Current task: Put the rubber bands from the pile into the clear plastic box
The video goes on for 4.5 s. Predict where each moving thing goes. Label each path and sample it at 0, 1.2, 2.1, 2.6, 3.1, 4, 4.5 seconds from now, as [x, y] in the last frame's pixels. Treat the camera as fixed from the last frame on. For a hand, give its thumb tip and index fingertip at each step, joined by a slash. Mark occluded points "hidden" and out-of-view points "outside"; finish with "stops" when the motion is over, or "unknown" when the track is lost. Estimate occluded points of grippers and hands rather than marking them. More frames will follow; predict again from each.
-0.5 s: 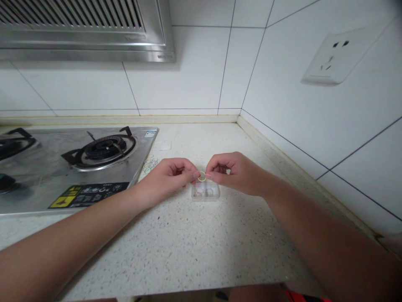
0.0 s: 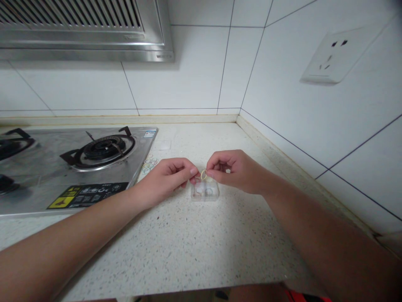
left hand: [199, 170]/[196, 180] [197, 170]/[196, 183] [155, 151]/[155, 151] [152, 161]/[153, 161] [154, 159]/[151, 159] [197, 171]/[195, 176] [199, 171]/[196, 176]
right hand: [208, 175]/[209, 176] [215, 175]/[215, 176] [219, 168]/[218, 169] [219, 170]/[219, 172] [219, 170]/[219, 173] [207, 176]/[205, 175] [205, 175]/[206, 177]

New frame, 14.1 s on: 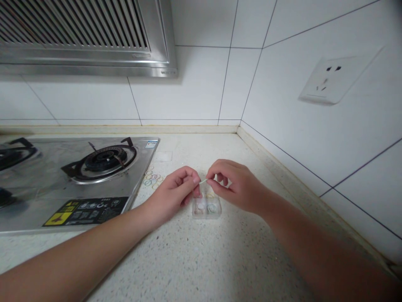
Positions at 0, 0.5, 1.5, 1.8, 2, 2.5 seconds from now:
left hand: [202, 178]/[199, 184] [205, 187]/[201, 187] [205, 184]/[202, 192] [205, 185]/[202, 191] [207, 186]/[202, 193] [206, 188]/[201, 192]
right hand: [211, 181]/[210, 181] [209, 185]/[210, 185] [209, 188]/[210, 191] stops

